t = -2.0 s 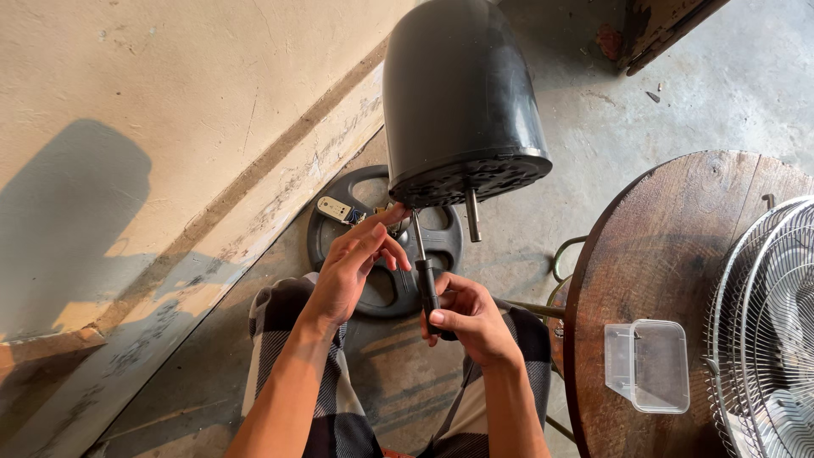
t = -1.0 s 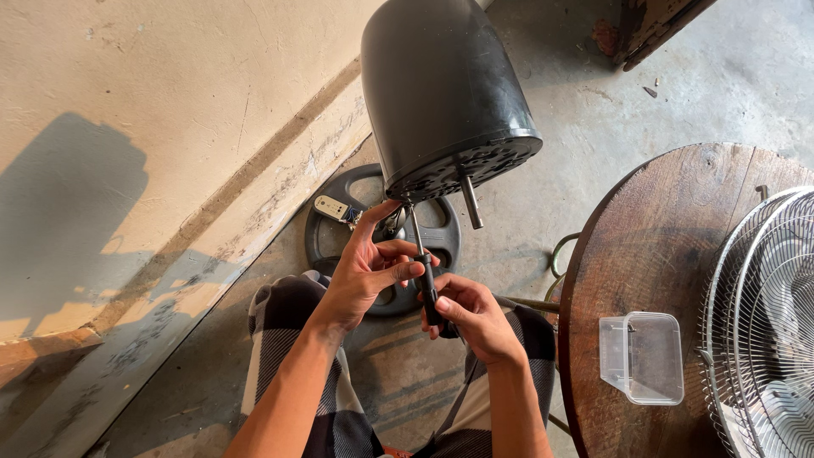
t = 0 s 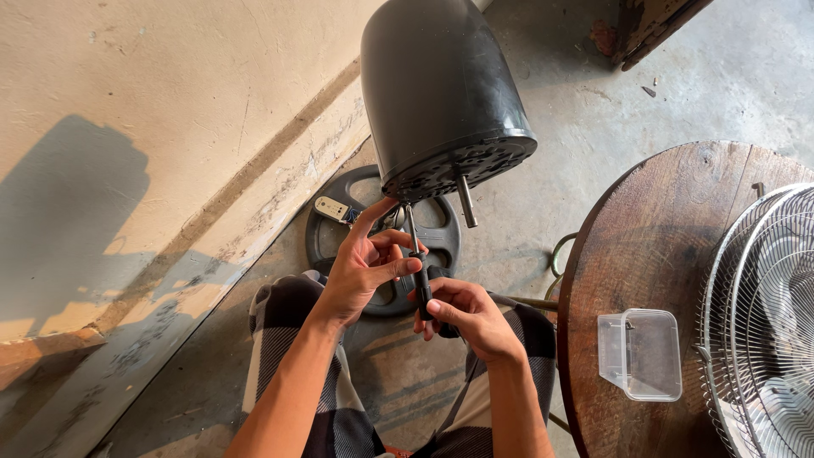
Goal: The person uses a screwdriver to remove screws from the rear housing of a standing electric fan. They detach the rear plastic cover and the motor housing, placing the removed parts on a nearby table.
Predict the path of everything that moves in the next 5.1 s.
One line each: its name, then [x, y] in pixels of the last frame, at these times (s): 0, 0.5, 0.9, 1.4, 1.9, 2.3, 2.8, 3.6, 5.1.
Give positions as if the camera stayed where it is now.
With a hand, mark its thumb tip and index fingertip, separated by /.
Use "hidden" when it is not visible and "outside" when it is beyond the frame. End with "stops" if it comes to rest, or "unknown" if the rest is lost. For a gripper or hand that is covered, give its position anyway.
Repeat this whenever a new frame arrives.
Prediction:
left hand: [418, 265]/[401, 196] [420, 259]/[413, 247] [415, 256]/[418, 250] [417, 260]/[416, 252] [413, 260]/[419, 250] [419, 259]/[418, 255] [415, 258]/[424, 248] [416, 261]/[424, 254] [414, 259]/[422, 257]

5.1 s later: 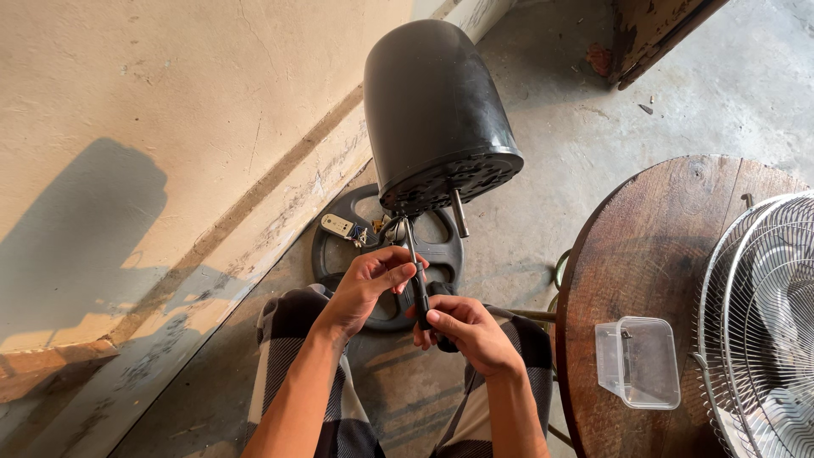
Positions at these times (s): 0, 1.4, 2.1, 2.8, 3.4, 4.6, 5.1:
left hand: [414, 269]/[422, 267] [416, 273]/[423, 268] [417, 270]/[421, 266] [417, 270]/[421, 265] [405, 253]/[420, 253] [392, 220]/[399, 224] [393, 217]/[391, 221]
right hand: [429, 312]/[415, 318] [431, 306]/[409, 311] [426, 308]/[414, 314] [428, 312]/[420, 312] [426, 309]/[413, 312] [427, 308]/[420, 305] [428, 308]/[423, 302]

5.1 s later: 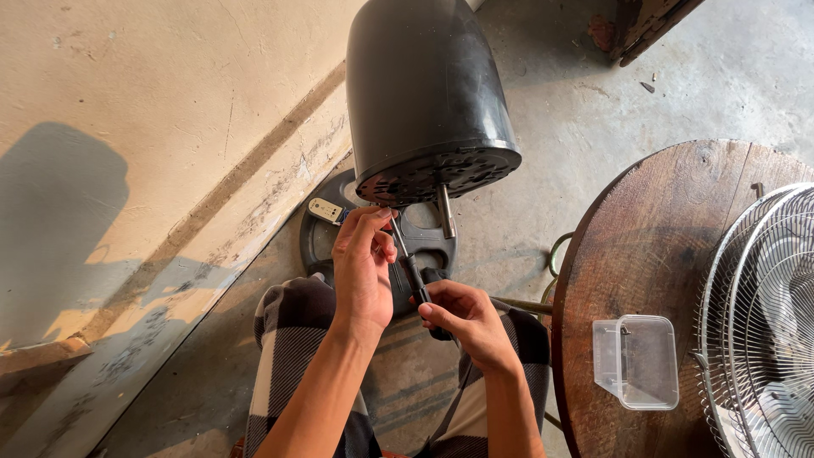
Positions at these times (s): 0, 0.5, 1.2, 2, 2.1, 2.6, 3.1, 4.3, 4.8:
right hand: [422, 307]/[417, 300] [424, 308]/[421, 301] [427, 306]/[426, 297] [432, 306]/[422, 301] [431, 306]/[420, 303] [418, 311]/[418, 305] [418, 302]/[403, 300] [407, 312]/[408, 294] [406, 318]/[409, 298]

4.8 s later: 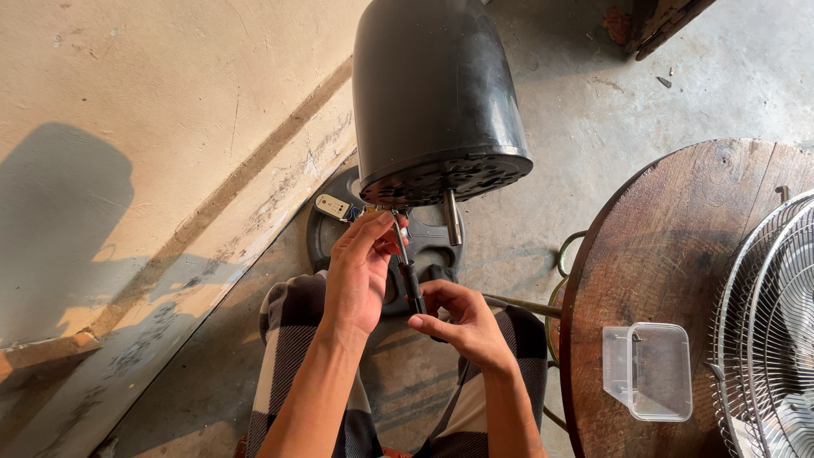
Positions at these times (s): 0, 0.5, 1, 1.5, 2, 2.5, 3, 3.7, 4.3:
black-handled screwdriver: [408, 275] [411, 275] [412, 284] [437, 295] [505, 344] [528, 389] [547, 439] outside outside
small metal screw: hidden hidden [400, 231] [392, 255] [440, 348] [464, 414] outside outside outside
left hand: [382, 218]/[394, 217] [384, 221]/[395, 218] [393, 239]/[404, 235] [387, 264]/[394, 258] [433, 354]/[433, 351] [463, 443]/[460, 428] outside outside outside
right hand: [413, 322]/[416, 301] [413, 322]/[412, 310] [410, 328]/[410, 316] [424, 340]/[418, 327] [471, 374]/[470, 366] [475, 405]/[469, 390] [488, 446]/[483, 437] outside outside

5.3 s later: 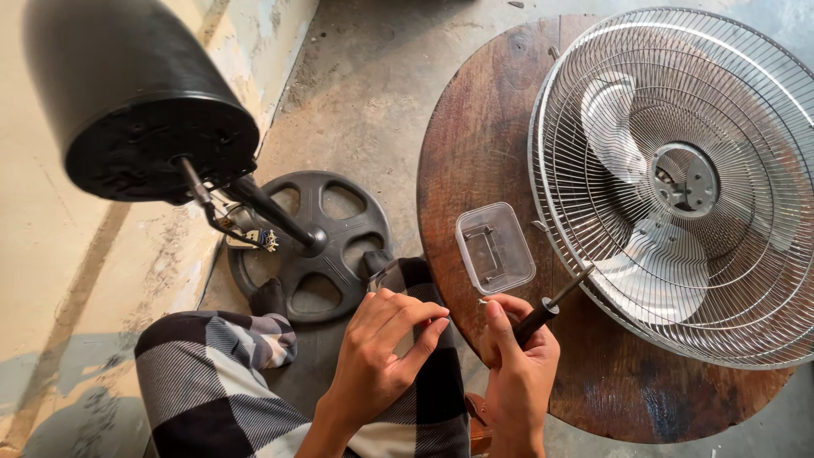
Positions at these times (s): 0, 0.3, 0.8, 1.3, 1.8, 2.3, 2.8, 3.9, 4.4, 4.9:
black-handled screwdriver: [544, 310] [556, 294] [547, 278] [542, 274] [470, 269] [378, 244] [326, 162] [300, 173] [308, 179] [312, 182]
round black perforated cover plate: [163, 150] [163, 150] [163, 150] [163, 150] [163, 150] [163, 150] [163, 150] [178, 163] stops
small metal screw: [483, 300] [501, 279] [500, 263] [496, 266] hidden hidden hidden hidden hidden hidden
left hand: [441, 324]/[439, 313] [459, 300]/[458, 287] [477, 277]/[475, 267] [466, 280]/[464, 272] [377, 280]/[372, 272] [208, 263]/[194, 254] [181, 225]/[97, 190] [190, 221]/[98, 180] [180, 221]/[100, 179] [158, 216]/[95, 174]
right hand: [495, 308]/[489, 300] [512, 286]/[511, 280] [519, 270]/[509, 268] [524, 273]/[515, 259] [452, 277]/[441, 270] [351, 249]/[351, 252] [297, 156]/[302, 132] [275, 170]/[281, 130] [281, 176]/[290, 137] [288, 178]/[293, 142]

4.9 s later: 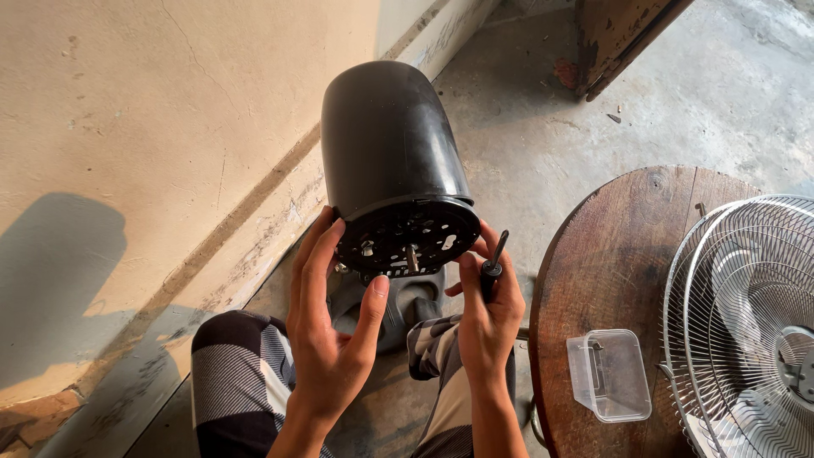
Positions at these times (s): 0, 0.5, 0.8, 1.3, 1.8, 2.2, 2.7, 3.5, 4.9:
black-handled screwdriver: [491, 270] [494, 252] [496, 261] [499, 276] [505, 273] [508, 250] [505, 251] [512, 267] [538, 373]
round black perforated cover plate: [407, 238] [402, 244] [406, 252] [407, 261] [413, 264] [417, 255] [414, 256] [418, 269] [444, 372]
black fan motor housing: [389, 137] [389, 137] [389, 137] [389, 137] [394, 145] [389, 146] [390, 151] [394, 159] [394, 165]
left hand: [381, 281]/[339, 226] [374, 283]/[342, 233] [373, 282]/[351, 238] [365, 278]/[336, 237] [374, 264]/[327, 198] [385, 272]/[344, 219] [369, 271]/[345, 229] [374, 279]/[336, 232] [381, 380]/[372, 341]
right hand: [469, 259]/[481, 225] [470, 241]/[470, 225] [474, 251]/[472, 239] [476, 265]/[477, 251] [482, 265]/[482, 251] [489, 242]/[483, 229] [485, 245]/[480, 234] [492, 257]/[485, 245] [520, 360]/[512, 342]

